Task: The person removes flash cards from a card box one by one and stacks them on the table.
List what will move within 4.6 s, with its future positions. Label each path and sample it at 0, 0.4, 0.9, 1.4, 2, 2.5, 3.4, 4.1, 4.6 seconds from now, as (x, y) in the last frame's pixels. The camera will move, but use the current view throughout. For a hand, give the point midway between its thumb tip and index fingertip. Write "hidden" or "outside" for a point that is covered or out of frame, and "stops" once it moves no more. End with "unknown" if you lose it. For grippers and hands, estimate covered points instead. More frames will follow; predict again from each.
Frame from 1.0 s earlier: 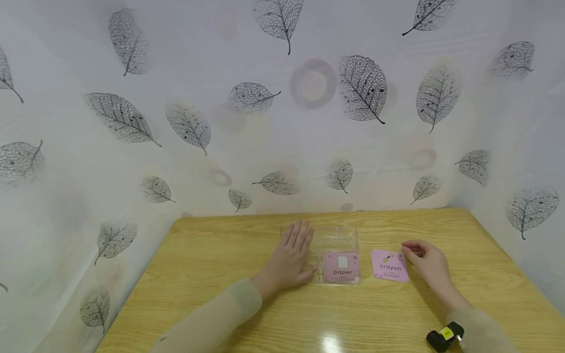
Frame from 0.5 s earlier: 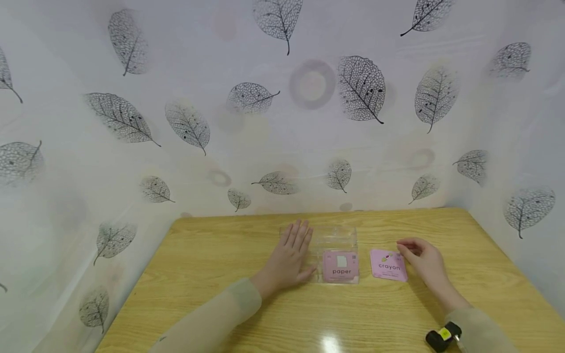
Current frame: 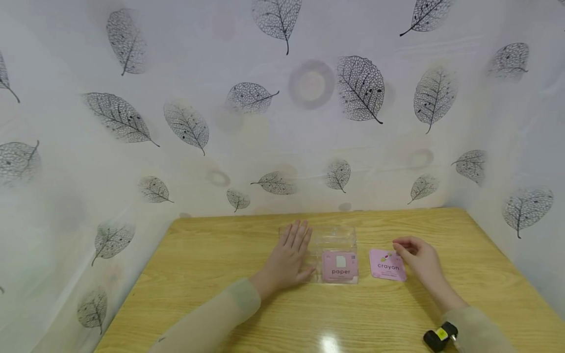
right hand: (395, 245) (392, 245) (387, 246) (381, 248) (377, 250) (371, 251) (363, 256) (356, 258) (355, 258)

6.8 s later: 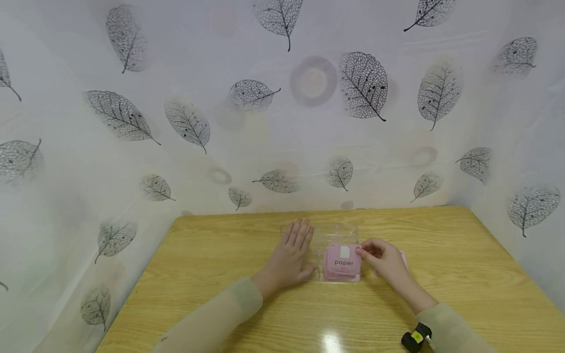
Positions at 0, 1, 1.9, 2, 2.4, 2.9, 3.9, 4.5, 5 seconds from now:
pink "paper" flash card: (343, 260) (349, 254) (355, 254) (356, 254) (362, 254) (367, 253) (380, 253) (385, 254) (390, 256)
right hand: (359, 251) (365, 247) (370, 245) (372, 245) (376, 244) (381, 242) (394, 241) (400, 243) (404, 245)

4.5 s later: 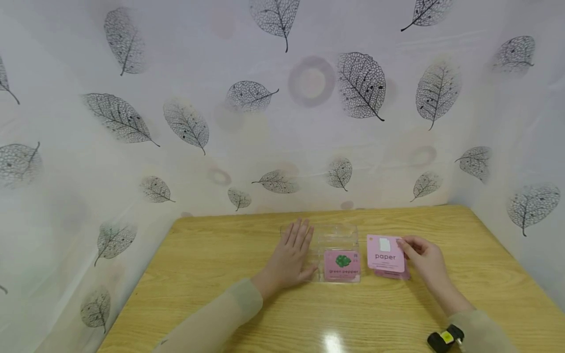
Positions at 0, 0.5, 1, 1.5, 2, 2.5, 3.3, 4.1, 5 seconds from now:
pink "paper" flash card: (385, 254) (390, 256) (392, 257) (392, 257) (394, 259) (392, 260) (390, 264) stops

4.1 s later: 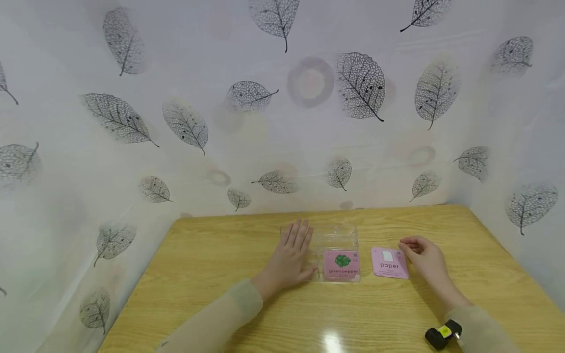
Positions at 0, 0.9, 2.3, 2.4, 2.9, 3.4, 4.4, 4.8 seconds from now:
right hand: (402, 244) (396, 244) (375, 243) (374, 243) (368, 247) (366, 251) (359, 254) (358, 256)

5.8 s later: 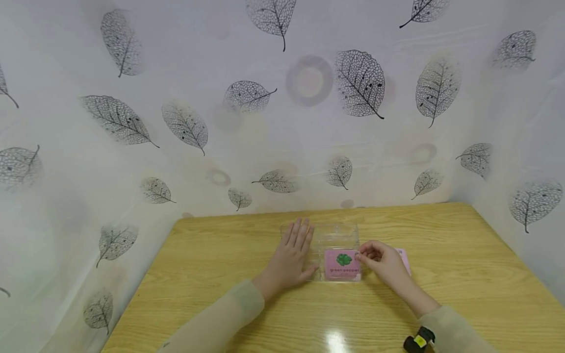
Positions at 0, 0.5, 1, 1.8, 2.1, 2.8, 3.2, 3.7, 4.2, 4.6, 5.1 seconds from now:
pink "green pepper" flash card: (343, 264) (343, 263) (343, 261) (345, 257) (346, 255) (348, 254) (351, 253) (355, 253) (359, 253) (361, 254) (365, 256)
right hand: (358, 256) (357, 255) (359, 253) (360, 250) (360, 248) (363, 246) (365, 244) (369, 243) (372, 243) (375, 244) (379, 245)

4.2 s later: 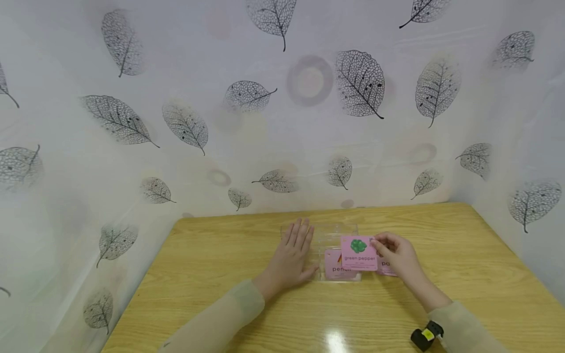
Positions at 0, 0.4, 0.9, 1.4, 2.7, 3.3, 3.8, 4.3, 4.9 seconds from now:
pink "green pepper" flash card: (358, 253) (361, 254) (365, 255) (371, 256) (383, 256) (390, 256) (393, 256) stops
right hand: (372, 243) (375, 244) (378, 245) (384, 245) (396, 244) (404, 244) (407, 245) stops

